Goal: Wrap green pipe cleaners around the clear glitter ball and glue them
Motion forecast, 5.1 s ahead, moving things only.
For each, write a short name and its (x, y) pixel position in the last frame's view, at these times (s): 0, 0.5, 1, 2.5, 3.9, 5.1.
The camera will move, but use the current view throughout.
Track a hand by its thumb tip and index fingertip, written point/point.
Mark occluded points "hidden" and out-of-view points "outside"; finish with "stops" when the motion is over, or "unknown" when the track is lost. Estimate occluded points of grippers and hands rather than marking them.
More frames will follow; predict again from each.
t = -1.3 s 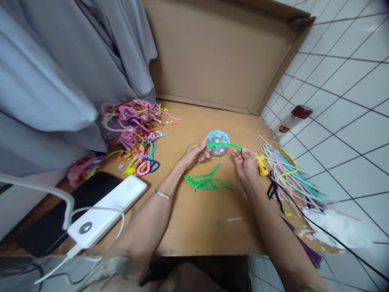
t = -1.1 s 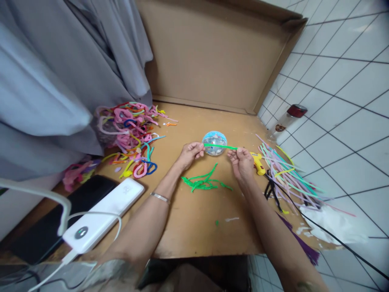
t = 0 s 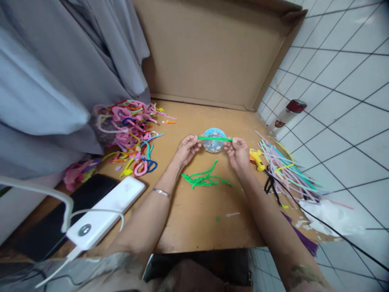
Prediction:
left hand: (200, 138)/(195, 143) (199, 135)/(195, 141) (199, 132)/(197, 141) (212, 142)/(212, 147) (203, 134)/(203, 135) (205, 139)/(204, 137)
right hand: (230, 138)/(234, 141) (230, 134)/(233, 136) (233, 132)/(235, 136) (218, 145)/(215, 142) (234, 139)/(230, 143) (228, 144)/(224, 144)

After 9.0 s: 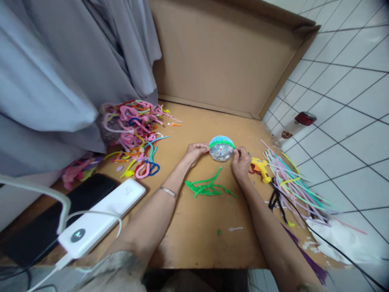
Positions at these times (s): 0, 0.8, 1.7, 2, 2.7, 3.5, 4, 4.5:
green pipe cleaner: (222, 143) (222, 145) (222, 144) (221, 146) (220, 147) (221, 145) (223, 142) (232, 134)
left hand: (212, 149)/(208, 149) (212, 152)/(205, 147) (209, 150)/(208, 148) (210, 143)/(206, 149) (216, 144)/(203, 150) (215, 143)/(205, 150) (212, 145)/(209, 149) (213, 149)/(209, 146)

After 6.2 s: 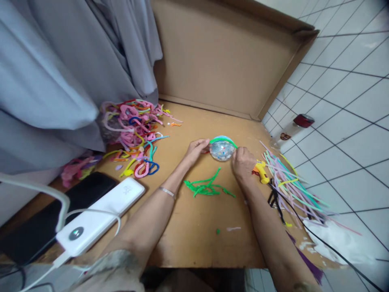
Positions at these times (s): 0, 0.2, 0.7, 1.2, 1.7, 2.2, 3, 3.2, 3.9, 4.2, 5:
green pipe cleaner: (224, 139) (224, 139) (221, 141) (222, 141) (221, 142) (221, 143) (221, 144) (221, 143) (221, 143) (220, 143) (230, 135)
left hand: (209, 139)/(210, 145) (211, 141)/(211, 145) (209, 144)/(207, 146) (211, 146)/(208, 147) (210, 148)/(206, 148) (211, 148)/(206, 148) (211, 144)/(205, 147) (211, 145)/(206, 147) (212, 146)/(207, 149) (211, 147)/(206, 149) (209, 148)/(206, 142)

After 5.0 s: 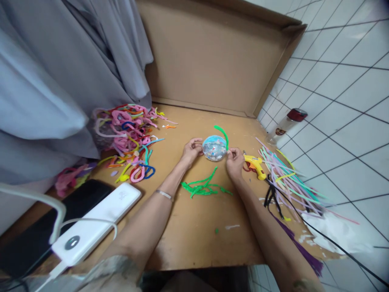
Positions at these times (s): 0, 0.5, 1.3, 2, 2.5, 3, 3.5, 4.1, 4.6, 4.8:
green pipe cleaner: (225, 134) (212, 141) (206, 152) (209, 159) (207, 165) (205, 169) (201, 171) (201, 173) (200, 173) (193, 166)
right hand: (229, 152)/(227, 152) (230, 151)/(228, 151) (227, 153)/(221, 152) (223, 153)/(219, 152) (229, 150)/(226, 150) (225, 152)/(222, 148) (219, 153)/(216, 154) (219, 153)/(217, 157) (225, 149)/(222, 151) (221, 150)/(230, 139)

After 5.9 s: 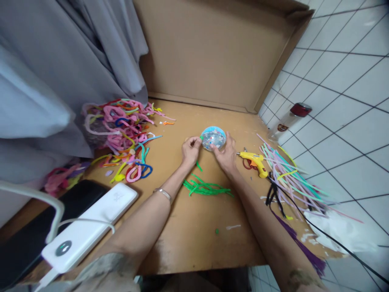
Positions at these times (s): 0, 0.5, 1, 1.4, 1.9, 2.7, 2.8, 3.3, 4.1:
green pipe cleaner: (197, 161) (202, 169) (202, 169) (201, 171) stops
left hand: (201, 139)/(200, 142) (216, 151)/(212, 156) (216, 153)/(213, 157) (216, 154)/(213, 157) (215, 154)/(212, 157) (217, 153)/(213, 157) stops
right hand: (212, 144)/(224, 132) (225, 151)/(220, 151) (218, 154)/(216, 154) (219, 153)/(218, 154) (219, 153)/(215, 152) (221, 151)/(219, 149) (219, 152)/(217, 150) (219, 151)/(218, 153) (218, 152)/(218, 155)

